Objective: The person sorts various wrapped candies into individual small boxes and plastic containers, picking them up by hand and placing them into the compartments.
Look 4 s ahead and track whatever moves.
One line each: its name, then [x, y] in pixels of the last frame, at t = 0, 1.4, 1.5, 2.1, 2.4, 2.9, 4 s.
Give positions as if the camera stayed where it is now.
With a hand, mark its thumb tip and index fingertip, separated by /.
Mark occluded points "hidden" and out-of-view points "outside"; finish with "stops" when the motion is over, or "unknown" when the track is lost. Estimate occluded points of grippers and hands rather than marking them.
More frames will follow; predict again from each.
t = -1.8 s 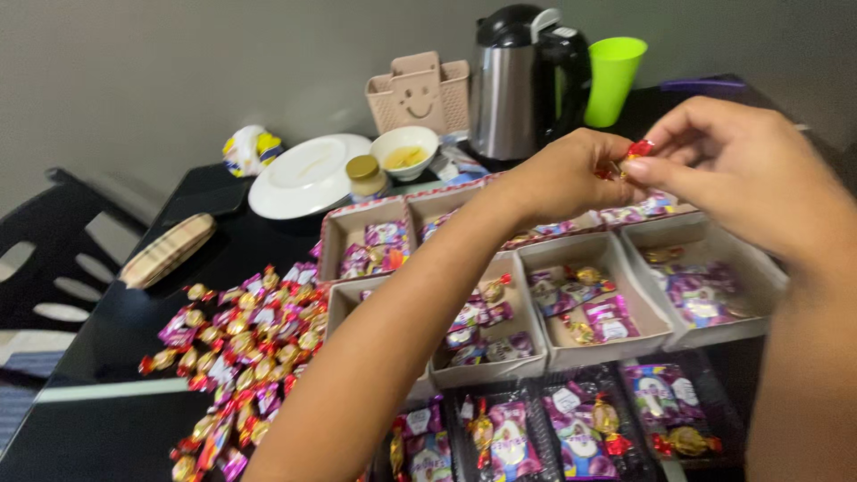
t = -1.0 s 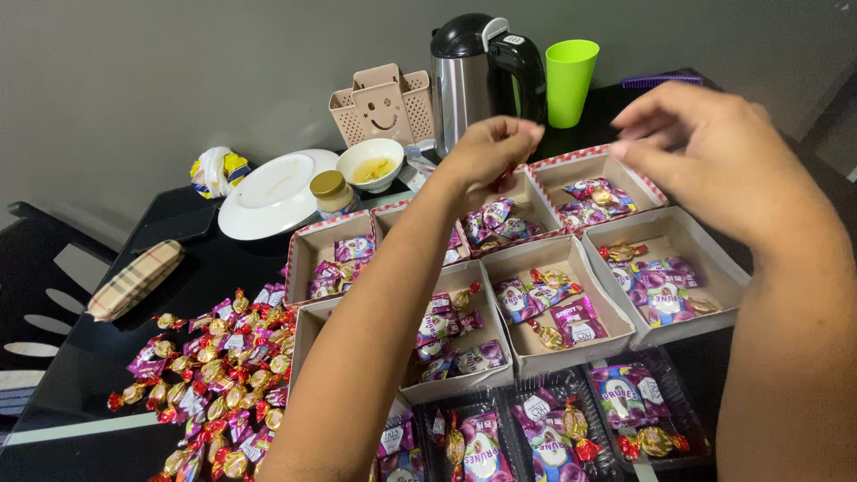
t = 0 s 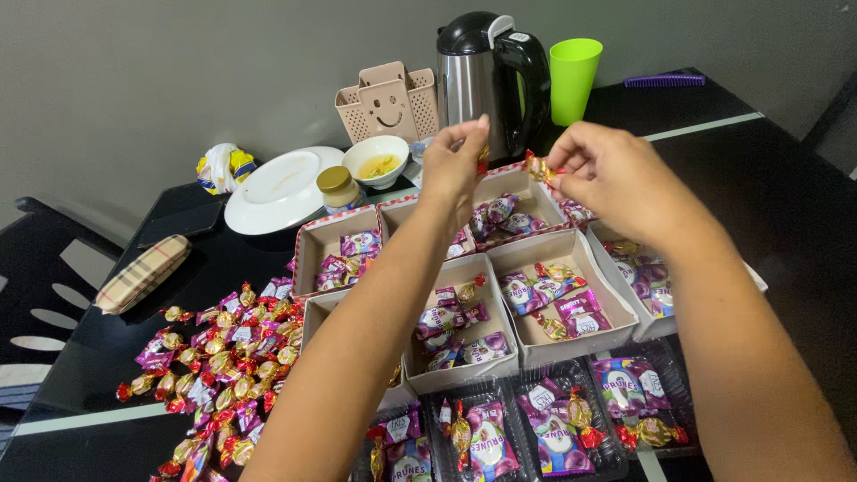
gold candy with red ends: hidden hidden hidden [211, 334] [260, 274] hidden [316, 280]
left hand: [483, 118]/[484, 125] [158, 425]/[142, 414] [168, 427]/[155, 412] [203, 357]/[168, 319] [209, 327]/[160, 275] [124, 346]/[115, 347] [181, 375]/[174, 379]

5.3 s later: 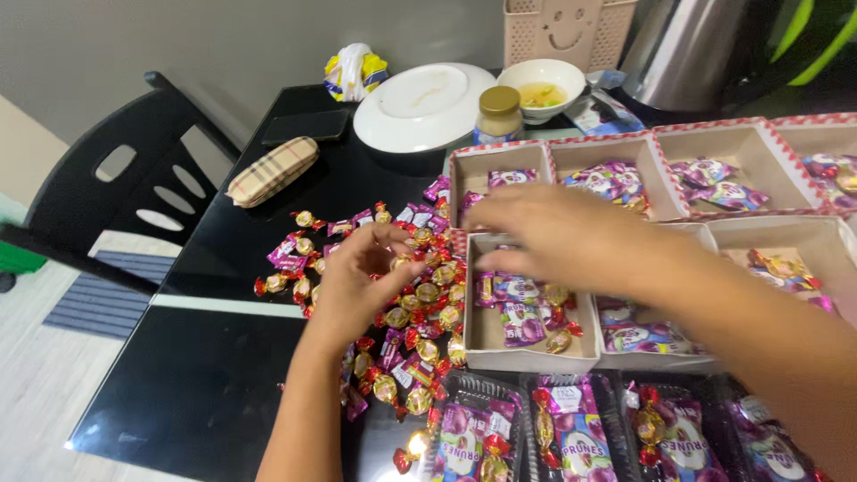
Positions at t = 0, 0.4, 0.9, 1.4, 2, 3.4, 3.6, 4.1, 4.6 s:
gold candy with red ends: hidden hidden [535, 305] [493, 162] [507, 288] stops
left hand: [419, 268]/[409, 245] [420, 266]/[408, 248] [416, 266]/[409, 245] [413, 259]/[402, 241] [406, 254]/[407, 227] [414, 276]/[405, 254] [410, 293]/[397, 280] [390, 310]/[387, 292] [378, 313]/[375, 292]
right hand: [491, 273]/[472, 230] [547, 282]/[535, 275] [551, 303]/[541, 295] [501, 181]/[510, 163] [483, 254]/[487, 213] [530, 235]/[526, 212] [437, 262]/[423, 243] [430, 273]/[422, 269] [457, 226]/[440, 198]

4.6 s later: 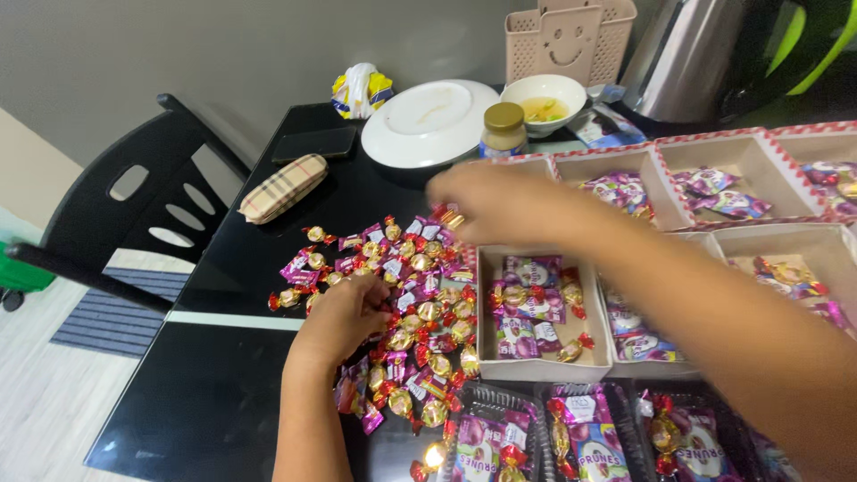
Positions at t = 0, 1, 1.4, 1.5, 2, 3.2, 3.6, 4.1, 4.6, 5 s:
gold candy with red ends: [451, 218] [578, 181] stops
gold candy with red ends: hidden [399, 254] [649, 144] [702, 138] [714, 209] stops
gold candy with red ends: hidden hidden hidden hidden hidden [501, 207] [850, 115] [853, 198] [853, 198] hidden
gold candy with red ends: hidden hidden hidden hidden hidden hidden hidden hidden [530, 255] [784, 249]
left hand: [387, 320]/[384, 299] [392, 255]/[384, 254] [388, 249]/[387, 241] [386, 248]/[385, 241] [401, 278]/[392, 268] [442, 313]/[430, 293] [439, 309]/[425, 305] [414, 279]/[406, 281] [419, 277]/[419, 270] [412, 264]/[411, 262]
right hand: [465, 233]/[447, 206] [398, 276]/[397, 253] [642, 168]/[639, 139] [688, 158]/[692, 126] [487, 246]/[469, 221] [491, 230]/[478, 192] [837, 123]/[846, 105] [542, 237]/[533, 202] [533, 281]/[532, 254] [772, 281]/[772, 244]

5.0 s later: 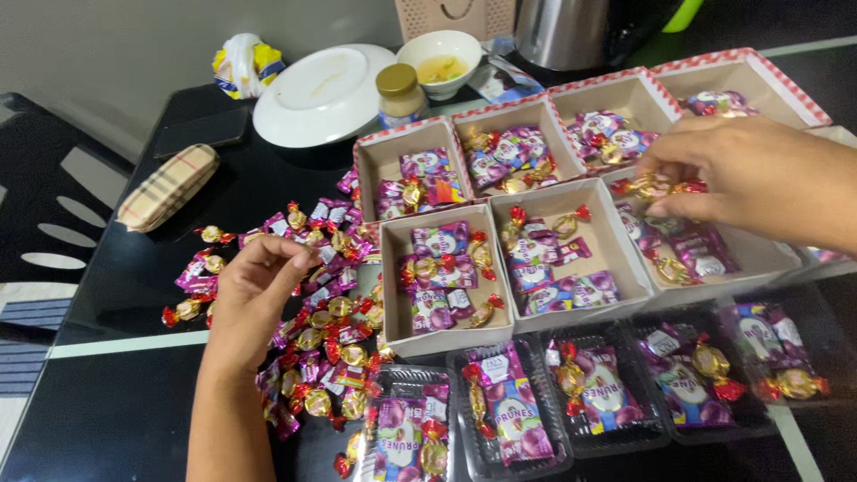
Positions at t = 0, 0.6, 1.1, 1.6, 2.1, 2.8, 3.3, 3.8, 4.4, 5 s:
clear plastic tray: [408, 428] [408, 428] [408, 428] [408, 428] [408, 428] [408, 428] [408, 428] [408, 428] [415, 453] [465, 280]
purple prune packet: hidden hidden hidden hidden [410, 277] [492, 319] [450, 201] [400, 191] stops
gold candy with red ends: [651, 187] [655, 222] [659, 252] stops
left hand: [304, 257]/[305, 254] [292, 247]/[292, 249] [199, 259]/[188, 260] [113, 280]/[112, 285] [183, 251]/[179, 253] [241, 308]/[225, 308] [285, 389]/[233, 368] [301, 403]/[261, 371] outside [414, 330]/[395, 257]
right hand: [651, 219]/[650, 183] [648, 221]/[633, 156] [331, 370]/[286, 358] [281, 388]/[259, 393] [415, 288]/[413, 260] [507, 310]/[492, 288] [455, 180]/[453, 163] [403, 177]/[389, 149] [448, 398]/[419, 345] [550, 220]/[498, 203]

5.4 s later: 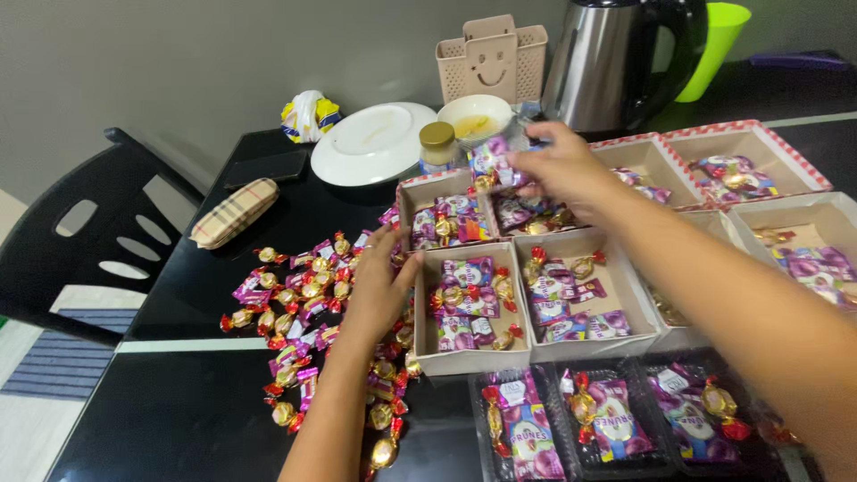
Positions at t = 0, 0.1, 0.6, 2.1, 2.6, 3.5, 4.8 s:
clear plastic tray: [506, 161] [482, 154] [435, 214] [497, 458] stops
clear plastic tray: [520, 422] [520, 422] [520, 422] [561, 255] [571, 198] [565, 265] [579, 442]
clear plastic tray: [607, 415] [607, 415] [607, 415] [607, 415] [607, 415] [607, 415] [627, 374]
left hand: [420, 256]/[406, 229] [419, 256]/[406, 233] [349, 249]/[332, 229] [514, 269]/[508, 224] [532, 198]/[529, 170] [538, 282]/[515, 209] [537, 399]/[517, 341]
right hand: [510, 159]/[521, 139] [483, 171]/[498, 131] [452, 204]/[440, 171] [611, 339]/[589, 300] [636, 189]/[602, 171] [628, 312]/[622, 225] outside/[672, 441]

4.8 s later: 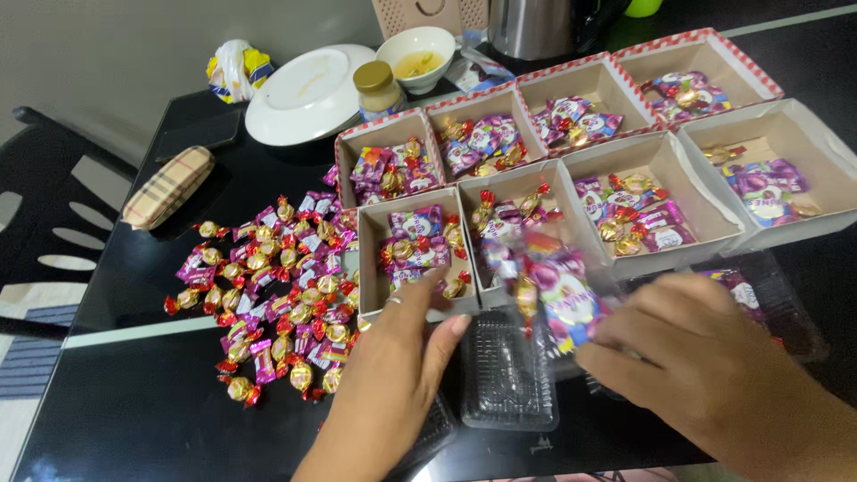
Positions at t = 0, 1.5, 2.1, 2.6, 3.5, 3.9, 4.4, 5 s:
clear plastic tray: [509, 371] [509, 371] [515, 355] [468, 365] [461, 360] [475, 388] stops
clear plastic tray: [556, 297] [590, 54] [637, 254] [553, 363] [553, 342] [555, 348] [558, 356] [558, 356]
clear plastic tray: [635, 333] [635, 333] [635, 333] [635, 333] [641, 344] [622, 308] [605, 222] [746, 11]
left hand: [466, 333]/[446, 281] [343, 201]/[341, 170] [543, 455]/[554, 403] [498, 433]/[493, 408] [583, 429]/[570, 375] [584, 375]/[533, 282] [557, 259]/[524, 189] [537, 291]/[533, 247]
right hand: [625, 406]/[587, 353] [597, 91]/[617, 19] [682, 218]/[677, 193] [600, 360]/[598, 328] [703, 437]/[668, 394] [700, 411]/[648, 356] [670, 221]/[640, 166] [733, 49]/outside

